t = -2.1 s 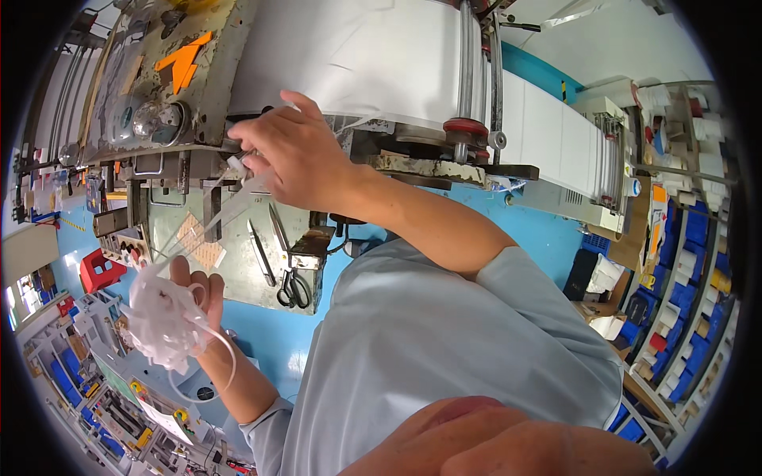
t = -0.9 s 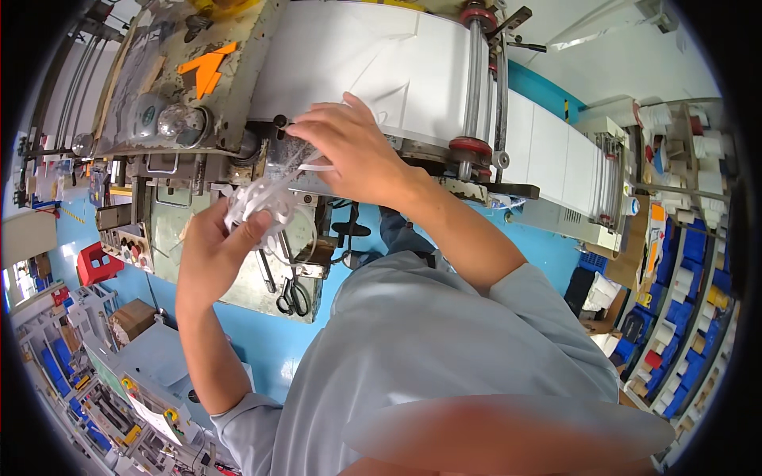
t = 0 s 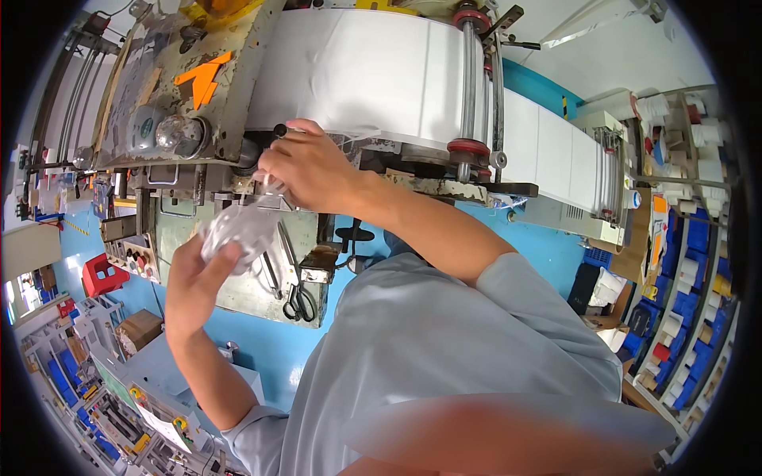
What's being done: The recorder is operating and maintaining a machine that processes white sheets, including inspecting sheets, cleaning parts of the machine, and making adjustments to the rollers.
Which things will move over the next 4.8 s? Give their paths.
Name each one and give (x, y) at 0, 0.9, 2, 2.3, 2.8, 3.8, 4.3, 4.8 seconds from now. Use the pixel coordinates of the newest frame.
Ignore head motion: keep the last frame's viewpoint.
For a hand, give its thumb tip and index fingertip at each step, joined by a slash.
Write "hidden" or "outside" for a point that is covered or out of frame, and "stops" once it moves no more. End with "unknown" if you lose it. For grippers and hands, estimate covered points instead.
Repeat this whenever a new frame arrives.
bundle of white trim strips: (240, 236) (230, 178) (271, 163) (253, 176) (192, 255) (256, 231) (226, 226) (207, 261)
left hand: (234, 248)/(237, 237) (246, 208)/(229, 176) (282, 169)/(246, 188) (260, 183)/(227, 202) (190, 250)/(171, 253) (269, 251)/(237, 209) (251, 239)/(210, 223) (174, 292)/(174, 245)
right hand: (281, 177)/(269, 173) (290, 193)/(283, 186) (478, 69)/(482, 77) (418, 154)/(416, 89) (267, 244)/(255, 239) (294, 210)/(284, 199) (293, 213)/(285, 201) (308, 159)/(298, 149)

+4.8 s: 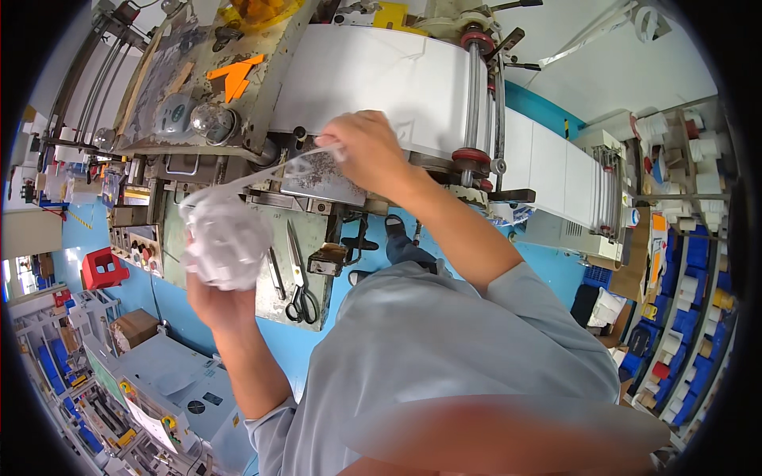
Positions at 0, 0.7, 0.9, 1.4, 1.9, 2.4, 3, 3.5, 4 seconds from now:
bundle of white trim strips: (226, 238) (242, 239) (293, 259) (330, 215) (355, 194) (315, 168) (143, 289) (223, 143) (337, 181)
left hand: (190, 262)/(196, 219) (238, 238)/(219, 230) (280, 246)/(275, 244) (319, 201)/(318, 199) (329, 171)/(345, 169) (273, 146)/(318, 122) (133, 282)/(148, 236) (229, 161)/(181, 147) (319, 165)/(327, 165)
right hand: (326, 159)/(318, 148) (287, 228)/(287, 212) (307, 225)/(311, 201) (420, 70)/(407, 44) (420, 26)/(418, 23) (398, 47)/(400, 44) (399, 73)/(405, 69) (328, 168)/(316, 151) (362, 180)/(338, 147)

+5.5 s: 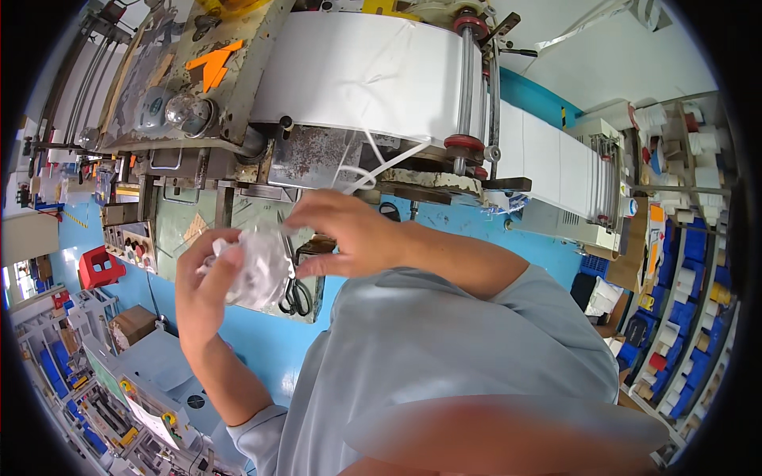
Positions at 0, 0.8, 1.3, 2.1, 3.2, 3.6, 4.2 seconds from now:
bundle of white trim strips: (256, 264) (264, 244) (149, 240) (117, 278) (226, 300) (253, 267) (213, 205)
left hand: (235, 250)/(239, 241) (245, 190)/(267, 207) (143, 211)/(153, 194) (99, 286)/(106, 248) (161, 308)/(236, 236) (212, 282)/(219, 219) (170, 242)/(190, 183)
right hand: (304, 280)/(289, 231) (413, 101)/(401, 90) (413, 31)/(409, 29) (371, 85)/(358, 78) (354, 118)/(357, 115) (357, 156)/(354, 130) (353, 137)/(349, 132)

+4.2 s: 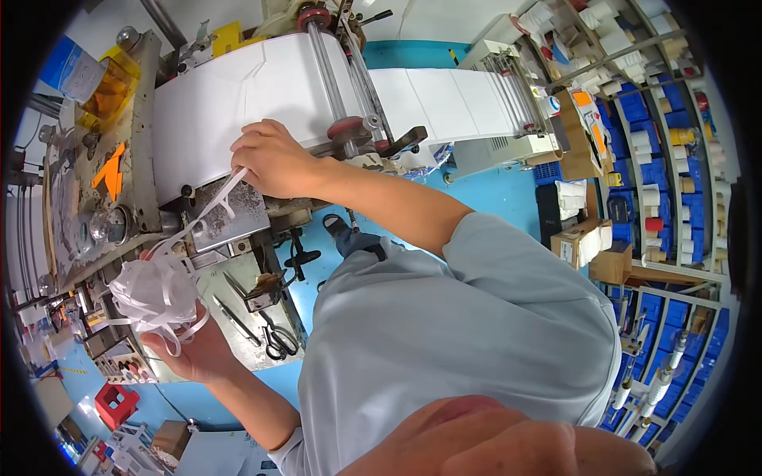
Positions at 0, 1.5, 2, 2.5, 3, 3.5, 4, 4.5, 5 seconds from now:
bundle of white trim strips: (155, 294) (182, 253) (193, 350) (164, 370) (160, 453) (178, 460) (203, 320) (148, 227) (163, 174)
left hand: (135, 341)/(131, 284) (178, 354)/(173, 334) (156, 358)/(145, 364) (154, 366)/(145, 367) (161, 353)/(149, 357) (175, 368)/(156, 294) (150, 347)/(142, 281) (131, 228)/(103, 228) (149, 161)/(108, 154)
right hand: (246, 177)/(240, 174) (180, 284)/(151, 280) (185, 357)/(161, 348) (162, 386)/(137, 378) (171, 454)/(149, 455) outside (213, 356)/(194, 268) (371, 264)/(367, 206) (413, 226)/(406, 212)

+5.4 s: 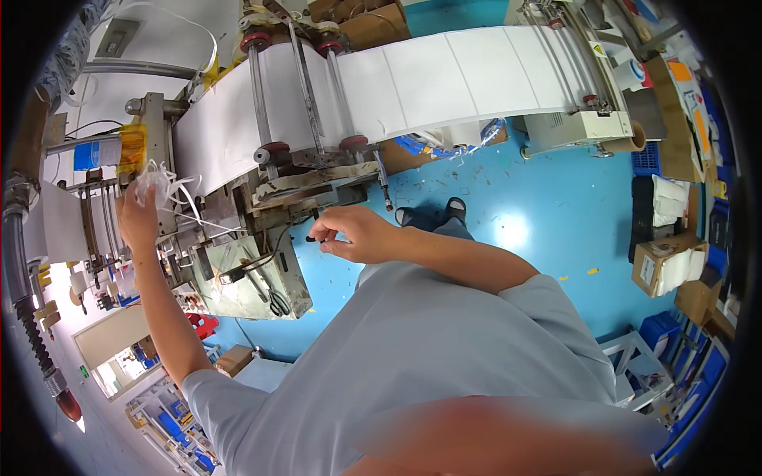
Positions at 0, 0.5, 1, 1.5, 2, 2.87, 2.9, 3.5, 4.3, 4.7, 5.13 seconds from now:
bundle of white trim strips: (155, 186) (187, 183) (211, 172) (202, 156) stops
glossy white cut sheet: hidden hidden hidden hidden hidden (592, 97) (592, 97) (597, 97) (664, 80) (655, 77) (615, 101)
left hand: (150, 186)/(136, 182) (178, 177)/(171, 171) (190, 175)/(188, 162) (175, 160)/(169, 154) (318, 106)/(317, 97) (503, 215)/(491, 215) (506, 214)/(494, 215) (523, 207)/(512, 209) (522, 187)/(512, 190) (518, 193)/(509, 196) (528, 200)/(519, 200)
right hand: (324, 251)/(318, 238) (356, 239)/(352, 226) (384, 226)/(380, 215) (425, 186)/(426, 177) (574, 189)/(574, 182) (610, 114)/(614, 112) (609, 114)/(614, 111) (619, 116)/(620, 114) (683, 124)/(682, 124) (678, 119)/(676, 120) (646, 131)/(647, 130)

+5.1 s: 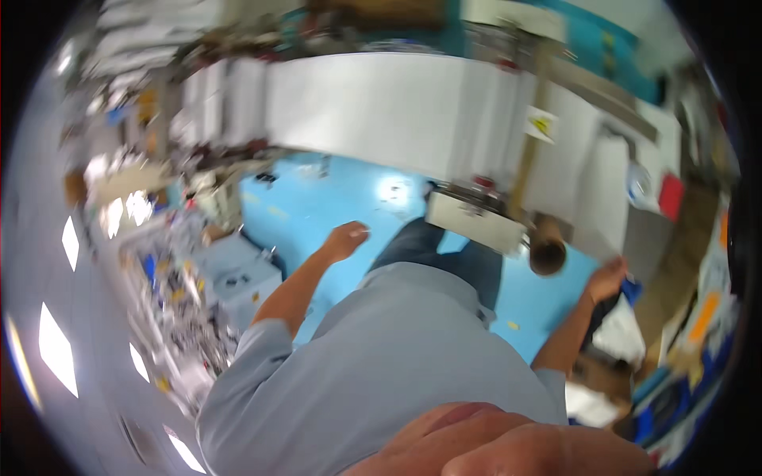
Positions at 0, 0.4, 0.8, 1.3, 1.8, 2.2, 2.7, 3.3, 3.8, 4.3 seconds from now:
glossy white cut sheet: (602, 196) (603, 184) (585, 183) (585, 183) (585, 183) (585, 183) (585, 183) hidden hidden hidden
thin white trim strip: hidden hidden hidden hidden hidden hidden hidden (197, 103) (194, 84) (206, 109)
left hand: (365, 236)/(365, 231) (358, 246)/(358, 242) (338, 234)/(339, 229) (300, 207)/(302, 205) (330, 248)/(328, 246) (344, 252)/(341, 252) (312, 214)/(313, 206) (198, 127)/(198, 122) (218, 101)/(218, 100) (205, 116)/(203, 108)
right hand: (616, 258)/(620, 258) (603, 240)/(605, 242) (621, 262)/(624, 257) (540, 274)/(540, 272) (544, 226)/(551, 224) (521, 229)/(527, 222) (503, 263)/(503, 262) (342, 148)/(345, 144) (227, 97)/(221, 91) (223, 107)/(222, 106)

